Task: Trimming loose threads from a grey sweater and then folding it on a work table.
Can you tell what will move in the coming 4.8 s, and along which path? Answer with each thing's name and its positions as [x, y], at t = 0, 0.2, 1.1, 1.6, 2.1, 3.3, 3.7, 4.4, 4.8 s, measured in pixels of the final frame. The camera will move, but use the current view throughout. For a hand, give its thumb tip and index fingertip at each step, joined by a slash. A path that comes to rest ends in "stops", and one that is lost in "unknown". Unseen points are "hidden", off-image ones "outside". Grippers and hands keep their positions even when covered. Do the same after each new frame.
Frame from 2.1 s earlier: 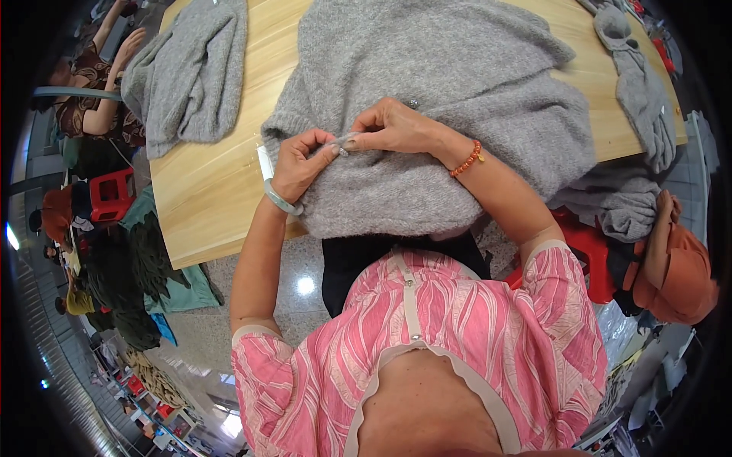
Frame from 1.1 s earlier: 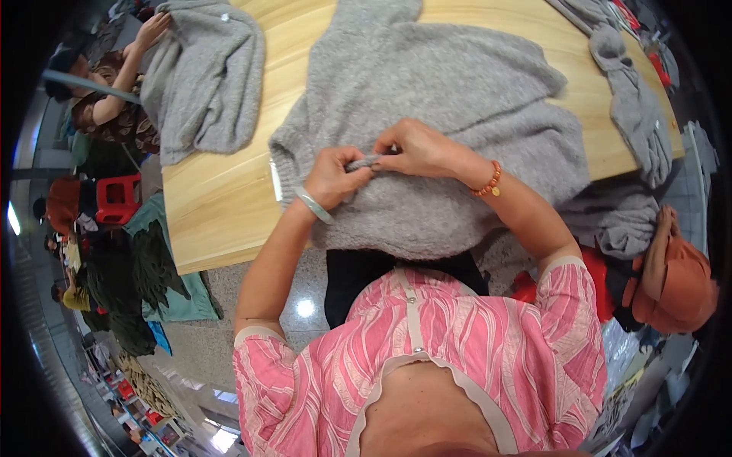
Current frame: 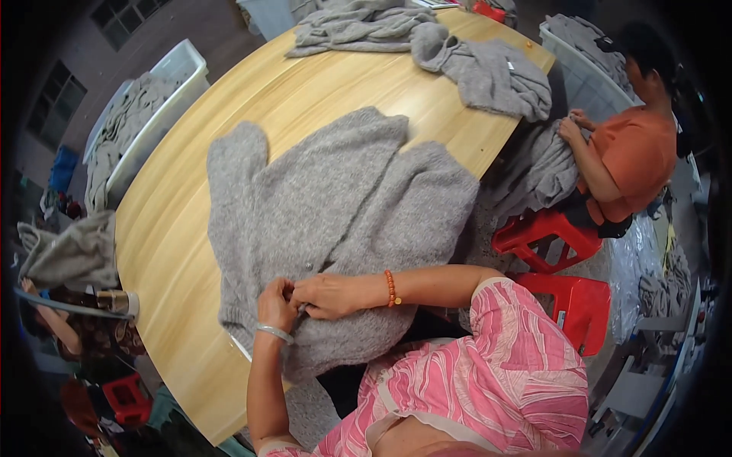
grey knit cardigan: [337, 234] [331, 229] [334, 232] [326, 247] [310, 275] [313, 257] [311, 259] [309, 267] [311, 273]
left hand: [298, 296]/[291, 289] [293, 295]/[289, 293] [292, 302]/[290, 298] [290, 311]/[290, 307] [291, 318]/[293, 317] [297, 291]/[296, 283] [320, 287]/[313, 285] [316, 291]/[317, 296] [314, 300]/[312, 294]
right hand: [311, 311]/[300, 309] [306, 304]/[301, 298] [304, 300]/[305, 293] [308, 307]/[305, 302] [305, 314]/[302, 310] [318, 305]/[313, 299] [331, 302]/[324, 296] [327, 296]/[313, 287] [324, 296]/[318, 289]

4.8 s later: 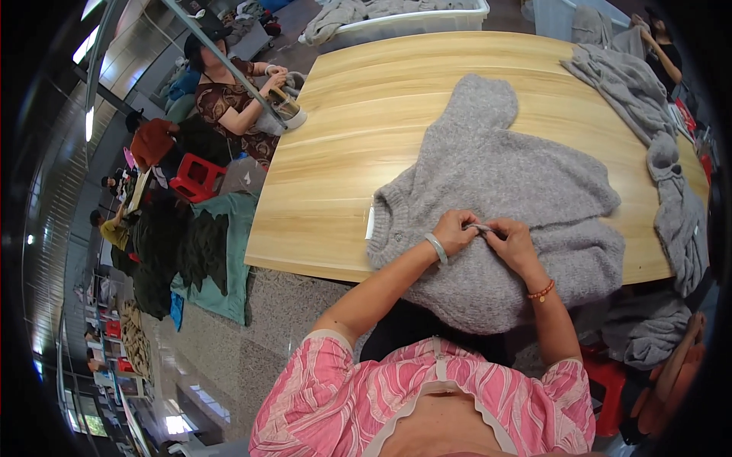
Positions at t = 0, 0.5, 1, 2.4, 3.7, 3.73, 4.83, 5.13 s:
grey knit cardigan: [494, 211] [506, 205] [518, 205] [484, 218] [492, 215] [490, 216] [460, 206] [459, 194]
left hand: [475, 231]/[476, 227] [476, 223]/[479, 220] [480, 220]/[483, 215] [470, 238]/[471, 234] [462, 201]/[464, 199] [463, 207]/[465, 205] [458, 224]/[460, 224] [461, 218]/[462, 218]
right hand: [489, 234]/[488, 226] [490, 227]/[489, 219] [494, 224]/[494, 218] [482, 248]/[485, 246] [505, 208]/[499, 207] [503, 214]/[498, 213] [490, 220]/[487, 217] [490, 208]/[489, 205]

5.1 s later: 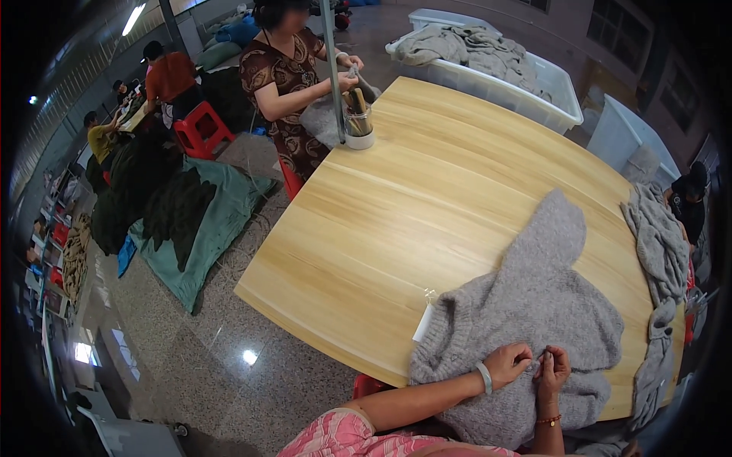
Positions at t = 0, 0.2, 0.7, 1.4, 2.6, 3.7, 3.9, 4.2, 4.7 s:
grey knit cardigan: [528, 331] [528, 332] [531, 338] [548, 346] [519, 295] [535, 315] [543, 314] [555, 325] [546, 308]
left hand: [528, 361]/[527, 359] [527, 362]/[524, 359] [528, 362]/[527, 360] [514, 407]/[546, 361] [525, 277]/[527, 263] [521, 284]/[531, 273] [522, 310]/[528, 293] [532, 329]/[532, 306] [530, 352]/[535, 332]
right hand: [549, 353]/[547, 349] [548, 353]/[547, 349] [549, 359]/[548, 354] [560, 351]/[557, 345] [607, 396]/[612, 388] [608, 391]/[615, 380] [606, 408]/[615, 397] [597, 409]/[615, 393] [562, 329]/[571, 292]

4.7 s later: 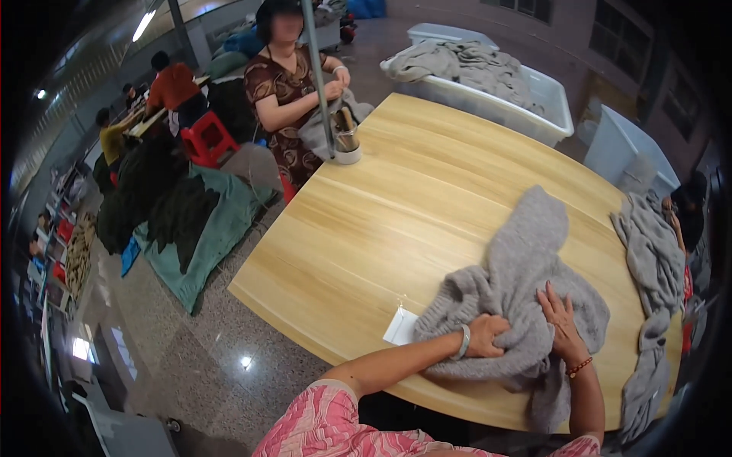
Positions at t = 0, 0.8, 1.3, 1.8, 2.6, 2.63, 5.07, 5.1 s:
grey knit cardigan: [520, 308] [501, 328] [569, 102] [523, 93] hidden hidden hidden hidden
grey knit sweater: [650, 251] [650, 251] [650, 251] [650, 251] [650, 251] [650, 251] [609, 287] [604, 290]
left hand: [499, 351]/[506, 331] [441, 219]/[443, 216] [425, 216]/[428, 217] [448, 231]/[449, 230] [455, 230]/[456, 229] [455, 231]/[456, 230] [537, 259]/[537, 246] [539, 255]/[540, 243]
right hand: [533, 329]/[543, 291] [513, 374]/[508, 353] [564, 78]/[574, 66] [509, 269]/[505, 259] [505, 241]/[504, 223] [502, 242]/[500, 225] [575, 285]/[581, 279] [567, 285]/[574, 279]

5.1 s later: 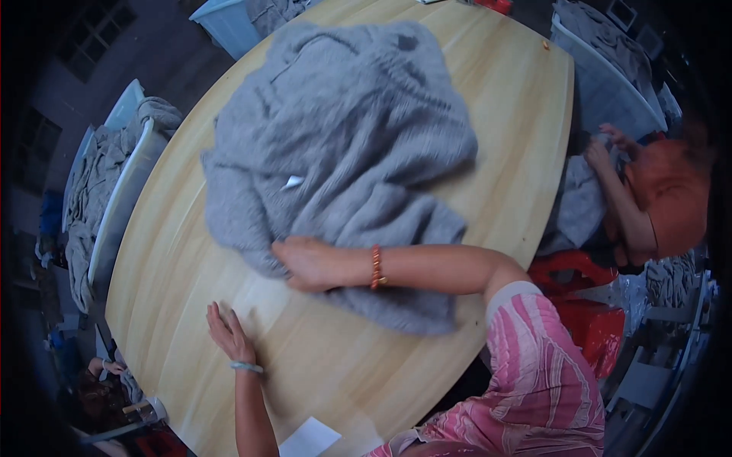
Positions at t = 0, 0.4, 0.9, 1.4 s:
grey knit sweater: [337, 160] [446, 283] [310, 287] [353, 389]
left hand: [228, 316]/[210, 305] [355, 340]/[332, 312] [276, 305]/[241, 278] [260, 451]/[239, 447]
right hand: [293, 272]/[285, 249] [520, 350]/[517, 328] [614, 326]/[617, 325] [585, 331]/[585, 338]

